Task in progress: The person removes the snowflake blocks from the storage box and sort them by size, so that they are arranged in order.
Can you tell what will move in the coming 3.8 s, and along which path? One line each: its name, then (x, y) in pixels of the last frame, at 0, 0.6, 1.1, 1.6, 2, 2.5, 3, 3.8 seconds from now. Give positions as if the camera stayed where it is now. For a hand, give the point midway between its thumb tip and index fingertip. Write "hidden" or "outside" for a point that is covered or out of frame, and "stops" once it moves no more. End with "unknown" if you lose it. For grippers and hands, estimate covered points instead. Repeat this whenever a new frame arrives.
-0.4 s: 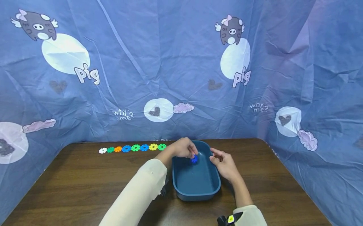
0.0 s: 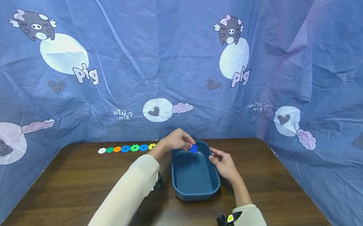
dark blue snowflake block: (194, 149) (169, 139) (141, 139) (117, 142) (99, 146) (93, 149) stops
left hand: (190, 144) (166, 135) (139, 136) (116, 139) (98, 144) (94, 147) (93, 149) (92, 150)

